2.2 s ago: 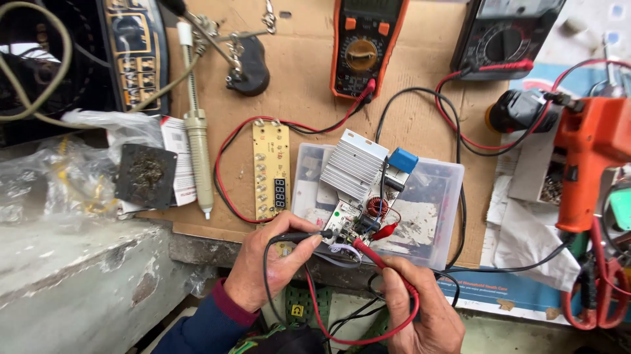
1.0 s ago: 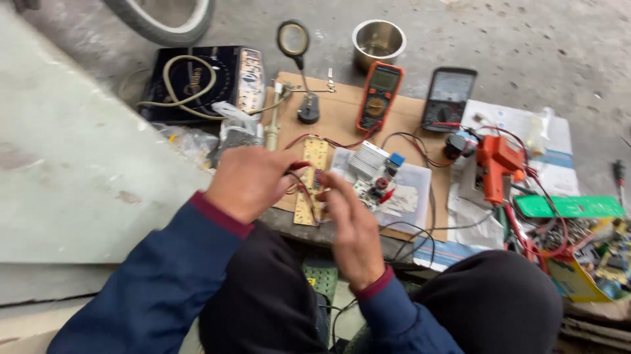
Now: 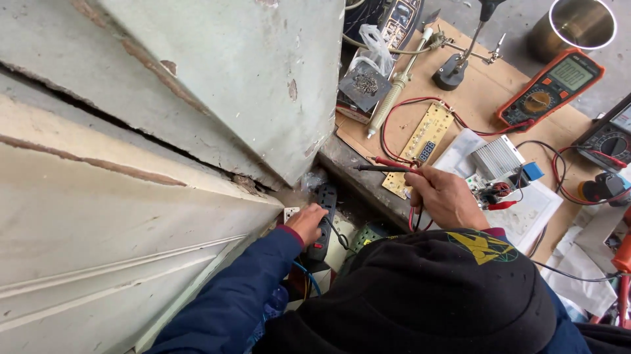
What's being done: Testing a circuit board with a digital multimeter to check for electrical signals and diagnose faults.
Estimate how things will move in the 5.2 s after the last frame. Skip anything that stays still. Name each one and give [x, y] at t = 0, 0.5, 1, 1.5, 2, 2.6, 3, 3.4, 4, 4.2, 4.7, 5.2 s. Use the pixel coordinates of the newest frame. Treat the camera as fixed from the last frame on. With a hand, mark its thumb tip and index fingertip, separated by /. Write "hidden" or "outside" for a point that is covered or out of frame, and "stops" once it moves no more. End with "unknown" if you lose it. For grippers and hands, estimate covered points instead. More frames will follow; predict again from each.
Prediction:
circuit board with silver heatsink: [498, 175] [498, 175] [498, 175] [498, 175] [497, 187] [483, 184] [492, 181] [505, 191] [527, 196] [538, 184] [519, 180] [521, 176]
red multimeter probe: [394, 164] [407, 186] [422, 188] [601, 234] outside [624, 287] outside outside [599, 305] [592, 304] [555, 291] [537, 261]
black multimeter probe: [383, 169] [393, 187] [408, 186] [626, 247] outside [628, 279] outside outside [600, 295] [594, 298] [549, 272] [531, 227]
left hand: [319, 229]/[327, 213] [325, 221]/[325, 212] [324, 204]/[321, 198] [347, 184]/[340, 185] [485, 165]/[525, 155] [462, 165]/[504, 154] [472, 166]/[500, 146] [476, 185]/[477, 152] [494, 191]/[496, 153] [501, 177]/[510, 138] [489, 181]/[488, 142] [424, 154]/[421, 153]
right hand: [408, 176]/[408, 200] [412, 202]/[410, 204] [434, 207]/[426, 212] [611, 268]/[583, 256] outside/[627, 295] [626, 306]/[589, 292] outside/[604, 301] outside/[611, 301] [594, 307]/[563, 295] [590, 312]/[558, 297] [541, 290]/[515, 282] [526, 271]/[498, 254]

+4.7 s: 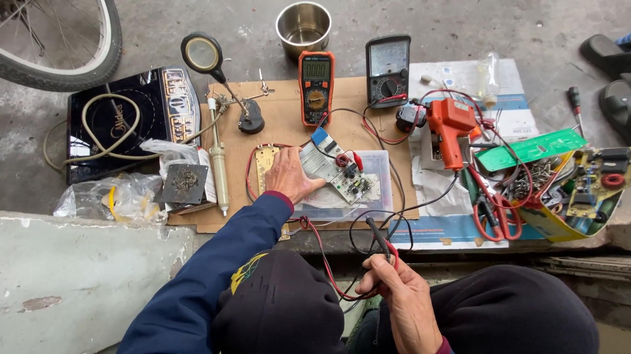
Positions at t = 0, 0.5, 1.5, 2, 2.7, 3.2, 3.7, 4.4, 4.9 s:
circuit board with silver heatsink: [333, 168] [321, 173] [321, 173] [321, 173] [321, 173] [321, 173] [321, 173] [321, 173] [326, 176]
long yellow display board: [268, 182] [268, 182] [259, 198] [268, 225] [391, 103] [374, 134] [380, 137] [370, 148] [370, 148]
red multimeter probe: [390, 249] [352, 244] hidden hidden outside outside outside [449, 178] [357, 303]
black multimeter probe: [378, 237] [330, 221] hidden hidden outside outside outside [429, 86] [348, 290]
left hand: [324, 180]/[299, 154] [257, 204]/[258, 204] [274, 227]/[268, 229] [272, 280]/[275, 268] [394, 153]/[393, 151] [388, 165]/[387, 165] [402, 176]/[408, 176] [229, 218]/[239, 229] [308, 194]/[294, 157]
right hand: [380, 258]/[364, 264] [348, 261]/[325, 261] unknown

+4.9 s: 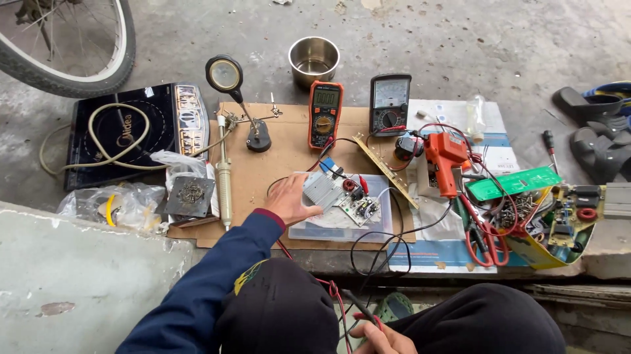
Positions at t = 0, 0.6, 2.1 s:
red multimeter probe: [367, 318] [374, 312] [351, 306]
left hand: [320, 210]/[308, 174] [322, 217]/[302, 179] [323, 229]/[309, 182]
right hand: [370, 327]/[355, 333] [368, 320]/[356, 315] [347, 309]/[335, 317]

